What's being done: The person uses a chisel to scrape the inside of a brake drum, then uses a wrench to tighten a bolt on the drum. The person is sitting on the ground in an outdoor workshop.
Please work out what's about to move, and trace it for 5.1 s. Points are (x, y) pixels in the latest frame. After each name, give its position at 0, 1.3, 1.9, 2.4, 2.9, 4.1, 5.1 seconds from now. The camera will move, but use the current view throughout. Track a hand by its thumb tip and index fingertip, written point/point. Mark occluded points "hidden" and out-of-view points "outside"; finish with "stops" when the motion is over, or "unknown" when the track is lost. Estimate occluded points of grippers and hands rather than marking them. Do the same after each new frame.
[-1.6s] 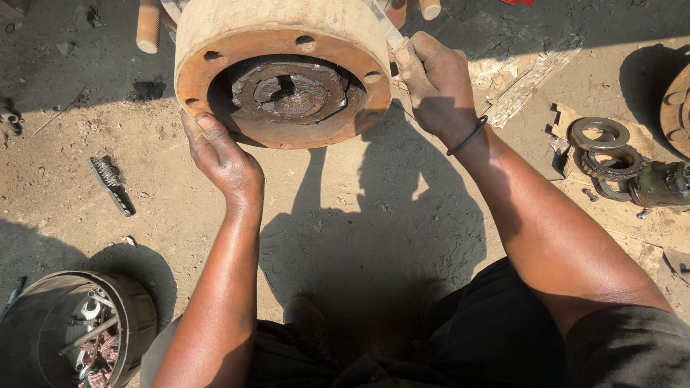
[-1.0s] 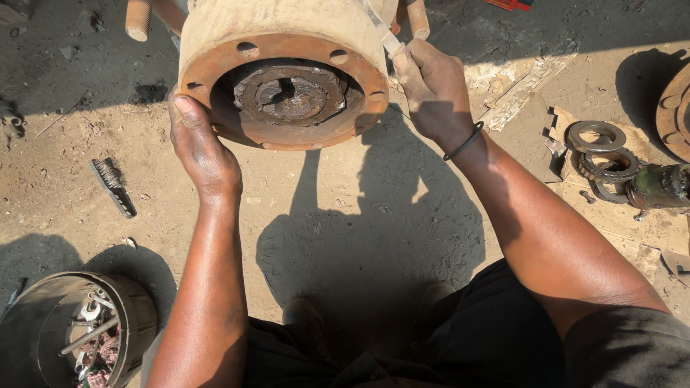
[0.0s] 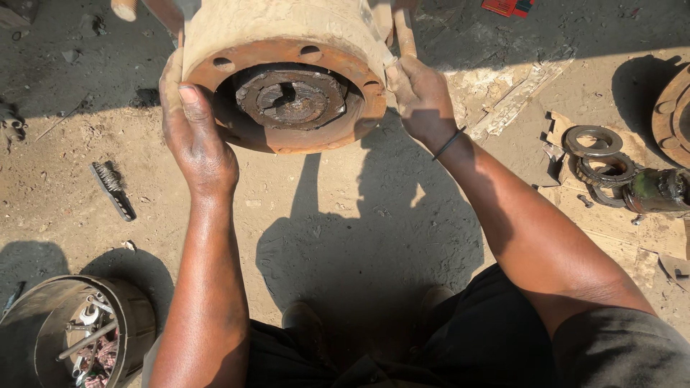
left hand: (190, 97)/(183, 55) (192, 97)/(185, 53) (197, 101)/(190, 62) (197, 115)/(205, 84) (211, 105)/(188, 75) (210, 104)/(195, 82) (224, 132)/(237, 123)
right hand: (387, 72)/(387, 68) (393, 64)/(402, 78) (396, 67)/(405, 87) stops

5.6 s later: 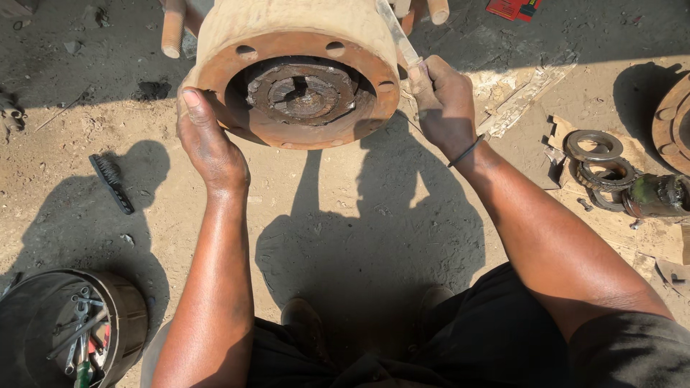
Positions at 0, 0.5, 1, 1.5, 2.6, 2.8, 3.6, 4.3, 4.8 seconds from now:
purple-handled scraper blade: (406, 51) (399, 60) (399, 58) (408, 51) (403, 58) (396, 57) (404, 51) (396, 61) (401, 47)
left hand: (189, 102)/(218, 81) (202, 98)/(199, 59) (206, 97)/(192, 52) (213, 97)/(202, 57) (236, 115)/(233, 98) (229, 102)/(193, 68) (251, 110)/(239, 99) (257, 122)/(258, 129) (212, 98)/(205, 69)
right hand: (408, 70)/(417, 86) (405, 72)/(407, 80) (405, 71)/(410, 85) (405, 74)/(409, 85) (404, 68)/(411, 83) (403, 71)/(412, 85) (405, 72)/(403, 78) stops

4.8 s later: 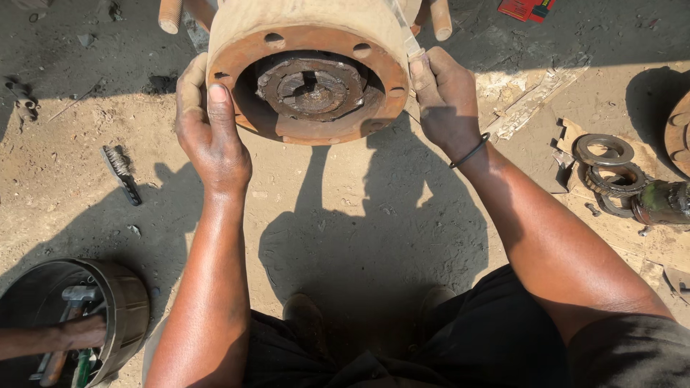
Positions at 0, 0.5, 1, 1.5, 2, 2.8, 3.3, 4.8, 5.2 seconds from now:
purple-handled scraper blade: (411, 45) (401, 54) (402, 54) (407, 53) (407, 68) (425, 77) (424, 51) (412, 53) (427, 36)
left hand: (221, 95)/(215, 66) (238, 95)/(198, 58) (238, 96)/(198, 56) (237, 97)/(205, 59) (231, 86)/(204, 55) (225, 117)/(252, 103) (224, 99)/(221, 74) (225, 97)/(224, 80) (226, 100)/(221, 75)
right hand: (412, 65)/(414, 79) (404, 70)/(406, 80) (405, 69)/(403, 81) (402, 80)/(406, 89) (408, 80)/(407, 88) (422, 92)/(437, 99) (433, 73)/(434, 49) (421, 74)/(418, 66) (450, 64)/(445, 56)

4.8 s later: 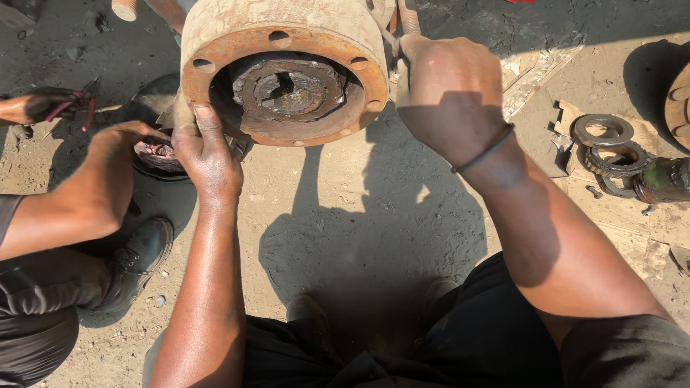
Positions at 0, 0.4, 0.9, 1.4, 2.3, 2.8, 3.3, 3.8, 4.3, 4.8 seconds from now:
rusty brake drum hub: (285, 65) (285, 61) (285, 60) (291, 62) (280, 64) (282, 67) (284, 69) (285, 71) (293, 70) (299, 72)
purple-handled scraper blade: (391, 43) (405, 24) (393, 63) (404, 87) (406, 63) (394, 77) (401, 50) (399, 72) (404, 79) (387, 114)
left hand: (205, 101)/(204, 83) (205, 104)/(200, 78) (206, 98)/(206, 75) (207, 100)/(225, 93) (201, 106)/(219, 94) (202, 108)/(222, 102) (201, 110)/(216, 97) (203, 110)/(216, 94) (206, 109)/(225, 99) (211, 111)/(221, 91)
right hand: (402, 65)/(399, 57) (431, 52)/(426, 44) (397, 73)/(386, 59) (414, 78)/(398, 78) (411, 60)/(413, 74) (400, 82)/(402, 78) (400, 51)/(400, 47) (390, 81)/(388, 72) (383, 85)/(378, 76) (372, 105)/(375, 105)

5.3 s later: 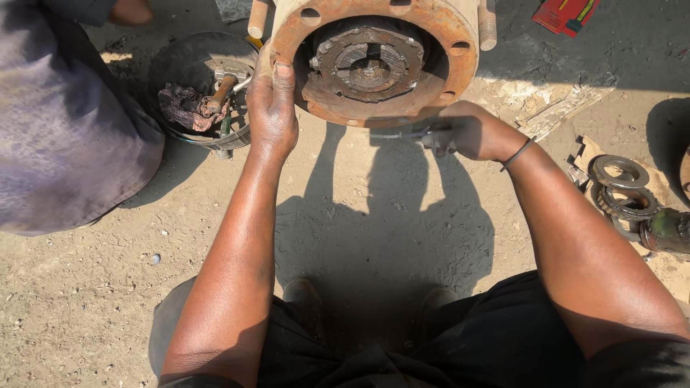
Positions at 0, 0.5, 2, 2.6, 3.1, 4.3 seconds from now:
rusty brake drum hub: (373, 48) (388, 46) stops
purple-handled scraper blade: (415, 134) (410, 176) (311, 230) hidden hidden hidden
black tool bucket: (207, 91) (207, 91) (207, 91) (258, 217) (244, 213) (248, 218)
red and white checked rag: (187, 107) (187, 107) (200, 229) (205, 261) (206, 229) (206, 229)
left hand: (285, 68)/(287, 47) (254, 136)/(233, 111) (256, 246)/(244, 225) (244, 252)/(231, 241) (266, 226)/(264, 221) (238, 171)/(235, 183)
right hand: (427, 139)/(426, 144) (419, 177)/(421, 170) (323, 235)/(321, 228) (299, 258)/(297, 237) (303, 260)/(310, 249) (291, 217)/(298, 198)

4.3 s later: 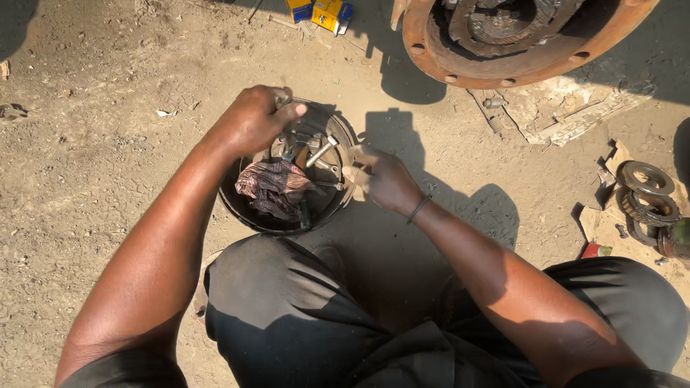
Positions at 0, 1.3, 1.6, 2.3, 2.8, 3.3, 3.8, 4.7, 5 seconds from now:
steel wrench: hidden (435, 54) (431, 63) (430, 56) (443, 44) (444, 20) (425, 67) (435, 57) (434, 62)
left hand: (303, 111)/(289, 126) (437, 38)/(422, 62) (434, 47)/(425, 61) (431, 41)/(413, 60) (438, 26)/(436, 35) (412, 0)/(418, 14) (434, 59)/(430, 60) (430, 33)/(424, 44) (445, 56)/(436, 55)
right hand: (346, 169)/(349, 153) (423, 76)/(415, 95) (433, 77)/(403, 93) (398, 81)/(375, 78) (418, 95)/(455, 63) (406, 30)/(432, 7) (408, 128)/(405, 99) (425, 110)/(415, 99) (407, 135)/(413, 135)

